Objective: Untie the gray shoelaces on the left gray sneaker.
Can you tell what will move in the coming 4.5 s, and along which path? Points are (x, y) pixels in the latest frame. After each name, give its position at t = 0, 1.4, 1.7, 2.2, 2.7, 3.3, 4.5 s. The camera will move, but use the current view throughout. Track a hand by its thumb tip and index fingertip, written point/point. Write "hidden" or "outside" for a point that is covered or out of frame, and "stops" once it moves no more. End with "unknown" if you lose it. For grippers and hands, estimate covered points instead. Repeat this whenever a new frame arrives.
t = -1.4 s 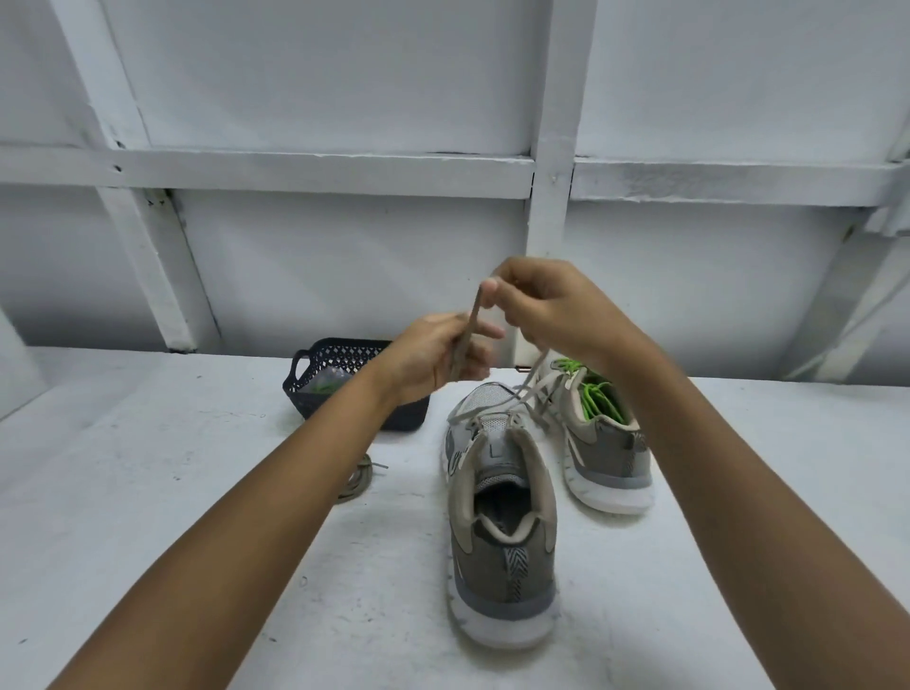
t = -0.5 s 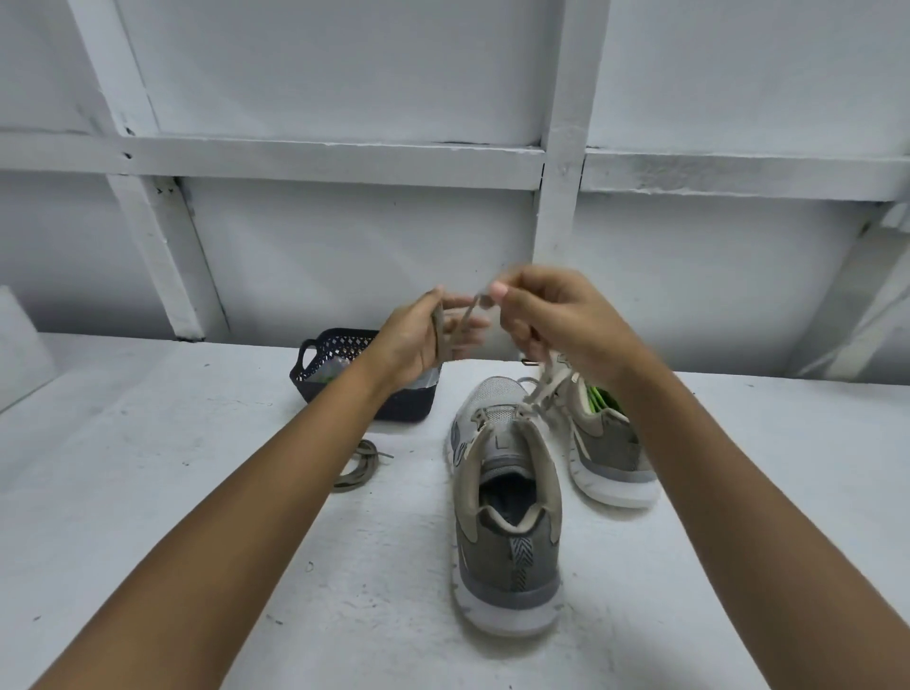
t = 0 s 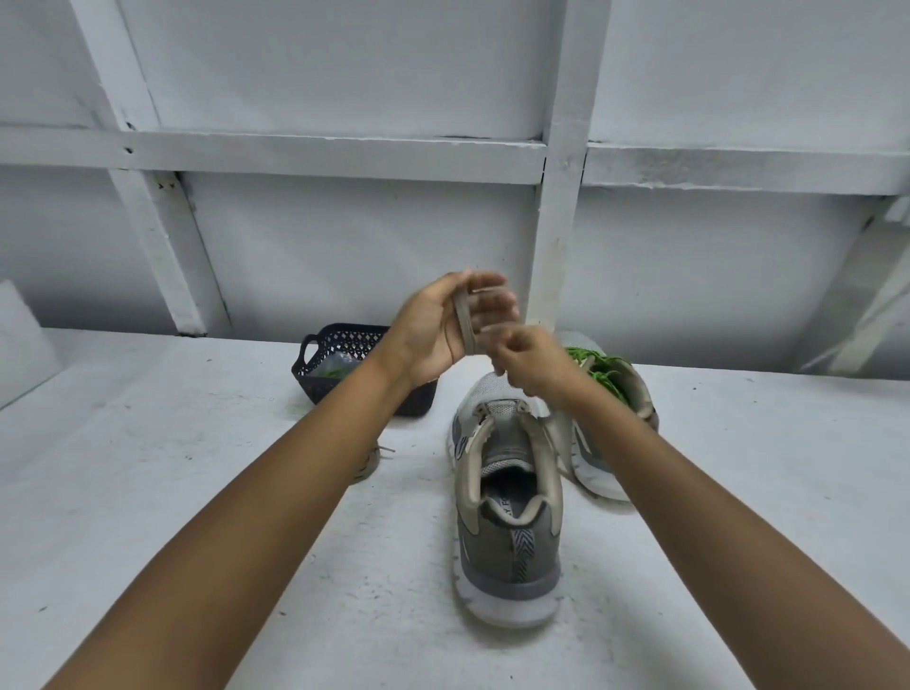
gray shoelace: (466, 323) (474, 347) (474, 349) (454, 342) (464, 348) (468, 367) (447, 373)
left hand: (471, 273)/(508, 285) (473, 283)/(527, 351) (492, 295)/(529, 321) (450, 279)/(503, 309) (442, 266)/(529, 327) (464, 284)/(515, 352) (444, 347)/(447, 358)
right hand: (486, 341)/(476, 352) (482, 268)/(479, 283) (495, 327)/(489, 338) (459, 318)/(461, 341) (501, 360)/(486, 373) (460, 325)/(469, 339) (460, 344)/(454, 355)

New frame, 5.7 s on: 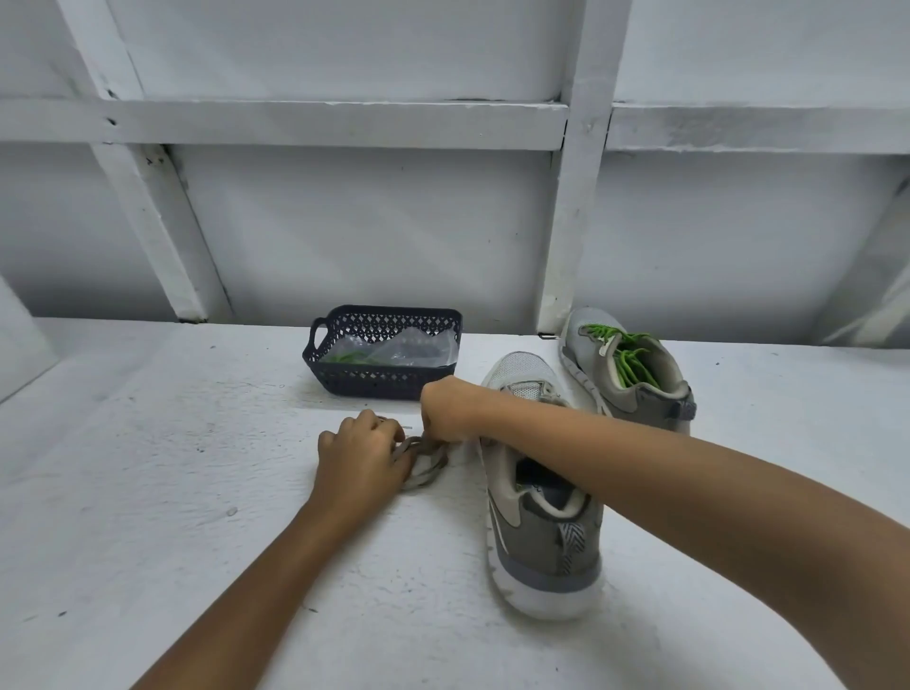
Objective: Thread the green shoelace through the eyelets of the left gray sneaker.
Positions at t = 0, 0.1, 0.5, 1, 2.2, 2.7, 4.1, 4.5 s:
clear plastic zip bag: (394, 349) (394, 349) (394, 349) (377, 307) (616, 269) (601, 324) (627, 256) (558, 289)
green shoelace: (350, 359) (350, 359) (350, 359) (350, 359) (482, 324) (480, 332) (524, 316) (505, 340)
left hand: (410, 434)/(399, 432) (408, 422)/(397, 422) (406, 325)/(403, 329) (456, 355)/(436, 369) (472, 283)/(474, 305) (425, 285)/(427, 294) (449, 246)/(472, 254) (477, 312)/(503, 317)
right hand: (431, 420)/(442, 424) (421, 410)/(433, 411) (459, 308)/(459, 314) (456, 335)/(453, 344) (563, 310)/(547, 299) (554, 350)/(544, 312) (566, 313)/(532, 315) (515, 354)/(513, 332)

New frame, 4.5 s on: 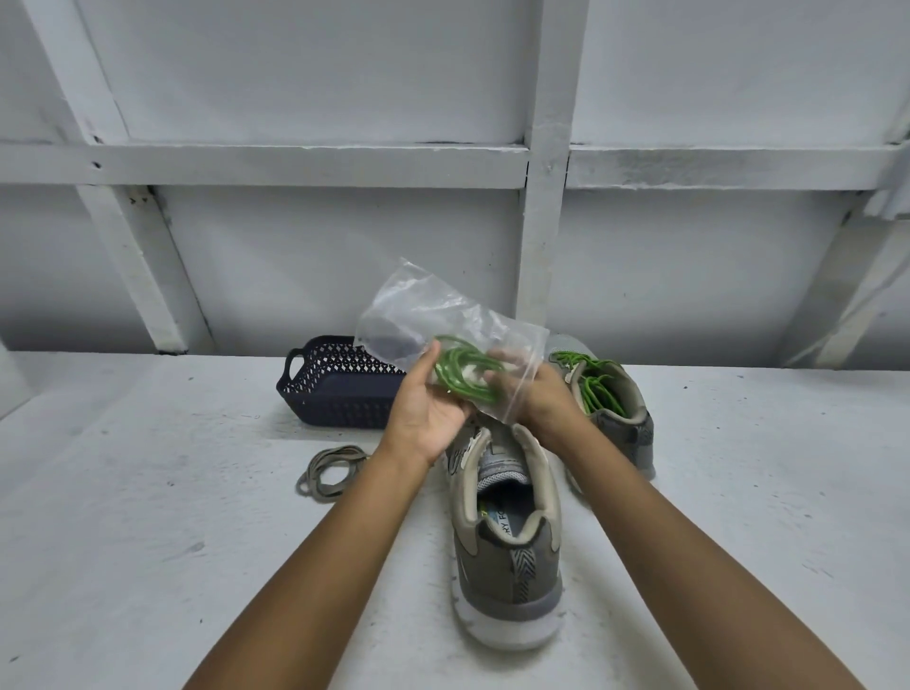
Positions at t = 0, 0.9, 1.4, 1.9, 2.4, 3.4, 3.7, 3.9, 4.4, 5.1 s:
gray shoelace: (386, 492) (386, 492) (386, 492) (375, 495) (369, 501) (474, 363) (453, 347) (445, 343) (477, 337) (471, 382)
clear plastic zip bag: (451, 339) (422, 349) (343, 353) (310, 352) (316, 352) (370, 358) (390, 361) (401, 362) (437, 351) (465, 352)
green shoelace: (468, 370) (467, 379) (506, 403) (535, 409) stops
left hand: (443, 343)/(468, 347) (407, 351)/(425, 346) (332, 359)/(335, 348) (298, 360)/(302, 349) (308, 361)/(308, 351) (352, 365)/(362, 348) (383, 369)/(386, 353) (393, 372)/(396, 350) (385, 374)/(413, 371) (392, 389)/(412, 377)
right hand: (482, 382)/(481, 361) (484, 388)/(485, 374) (515, 378)/(529, 368) (388, 515)/(412, 470) (405, 480)/(409, 481) (500, 360)/(493, 366) (481, 358)/(499, 373) (474, 327)/(465, 339) (492, 313)/(495, 322) (486, 256)/(489, 272)

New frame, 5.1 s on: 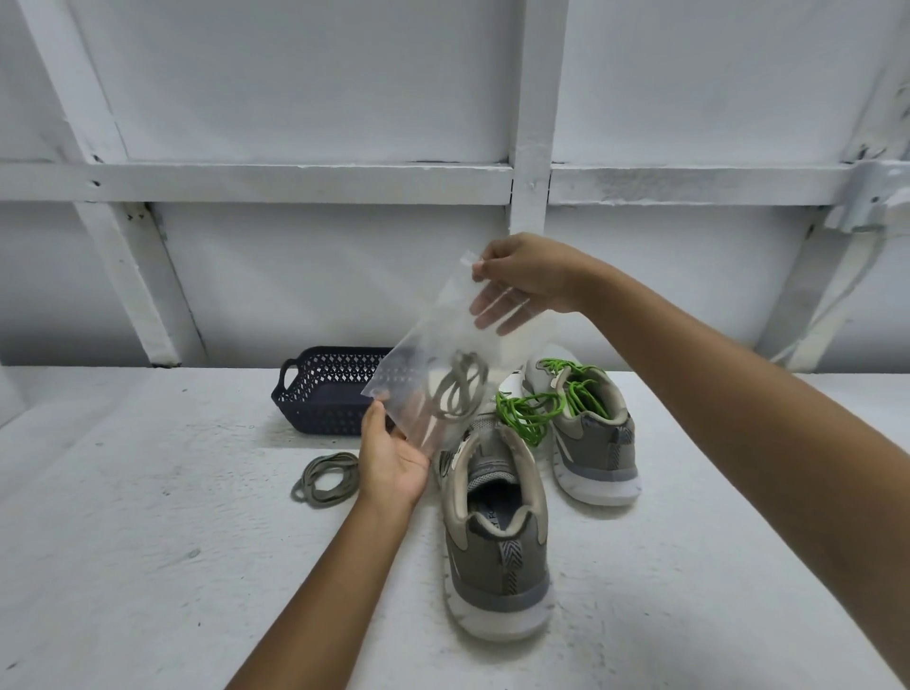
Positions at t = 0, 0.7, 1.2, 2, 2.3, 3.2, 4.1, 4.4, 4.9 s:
gray shoelace: (461, 387) (370, 385) (325, 367) (327, 373) (376, 407) (401, 422) (453, 396) (452, 396) (446, 403)
gray shoelace: (327, 479) (322, 476) (319, 475) (373, 427) (492, 312) (435, 372) (478, 349) (475, 347) (464, 367)
clear plastic zip bag: (455, 359) (392, 328) (343, 311) (345, 317) (399, 358) (433, 369) (457, 333) (458, 331) (449, 340)
left hand: (385, 396)/(404, 385) (345, 368)/(366, 362) (304, 350)/(325, 341) (307, 355)/(329, 348) (354, 389)/(375, 383) (388, 398)/(402, 394) (455, 243)/(460, 253) (436, 238)/(441, 248) (430, 263)/(431, 268)
right hand: (473, 268)/(476, 283) (474, 340)/(489, 356) (334, 491)/(329, 434) (416, 428)/(422, 438) (521, 324)/(516, 328) (474, 305)/(461, 326) (511, 284)/(511, 265) (530, 291)/(534, 297) (514, 292)/(512, 290)

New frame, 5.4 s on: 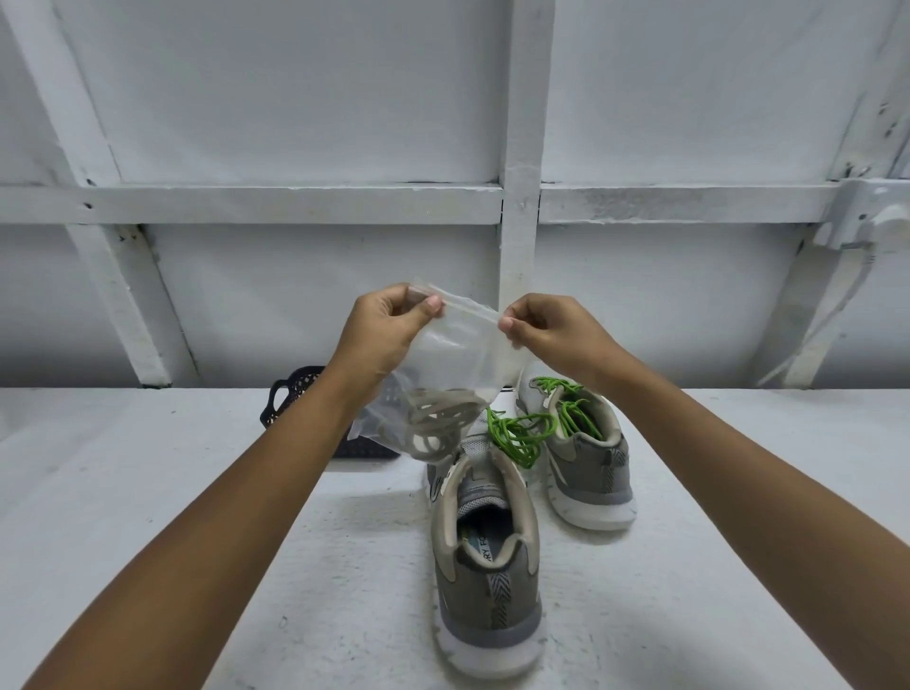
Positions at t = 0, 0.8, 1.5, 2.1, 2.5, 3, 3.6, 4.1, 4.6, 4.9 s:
gray shoelace: (431, 434) (422, 444) (428, 447) (391, 370) (343, 367) (331, 412) hidden hidden hidden hidden
gray shoelace: (445, 408) (436, 422) (436, 425) (411, 354) (360, 357) (337, 411) hidden hidden hidden hidden
clear plastic zip bag: (439, 370) (439, 398) (455, 405) (411, 320) (367, 339) (339, 378) (347, 384) stops
green shoelace: (518, 434) (518, 434) (518, 434) (518, 434) (518, 434) (518, 434) (518, 434) (511, 434) (499, 404) (477, 362)
left hand: (439, 295)/(442, 308) (460, 312)/(460, 318) (461, 310)/(461, 316) (343, 330)/(405, 345) (339, 345)/(330, 350) (313, 391)/(315, 395) (327, 368)/(335, 362) (477, 418)/(512, 403) (468, 385)/(480, 391) (436, 345)/(442, 358)
right hand: (499, 320)/(500, 329) (462, 335)/(464, 335) (462, 324)/(476, 331) (481, 258)/(488, 275) (449, 331)/(448, 320) (400, 398)/(397, 399) (416, 374)/(416, 376) (530, 432)/(512, 416) (515, 393)/(511, 405) (509, 367)/(510, 381)

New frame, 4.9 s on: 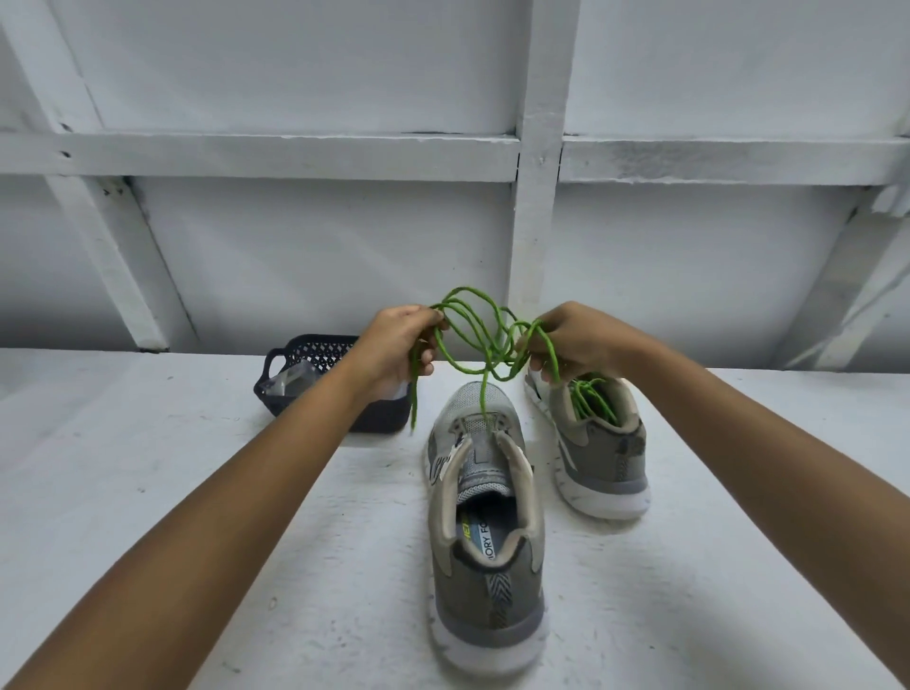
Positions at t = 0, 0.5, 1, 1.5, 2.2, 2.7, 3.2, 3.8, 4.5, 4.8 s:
green shoelace: (483, 337) (459, 388) (441, 381) (438, 376) (480, 353) (465, 375) (468, 383) stops
left hand: (440, 317)/(446, 331) (439, 353)/(446, 363) (422, 337)/(426, 364) (417, 311)/(434, 314) (476, 359)/(483, 363) (452, 404)/(450, 401) (448, 404)/(446, 407) (451, 411)/(449, 413) (474, 411)/(449, 440) (466, 421)/(449, 438)
right hand: (519, 342)/(520, 358) (472, 387)/(499, 404) (470, 387)/(478, 402) (461, 371)/(464, 377) (475, 322)/(465, 333) (506, 365)/(502, 368) (509, 399)/(512, 382) (507, 384)/(509, 383) (514, 393)/(509, 388) (520, 395)/(512, 390)

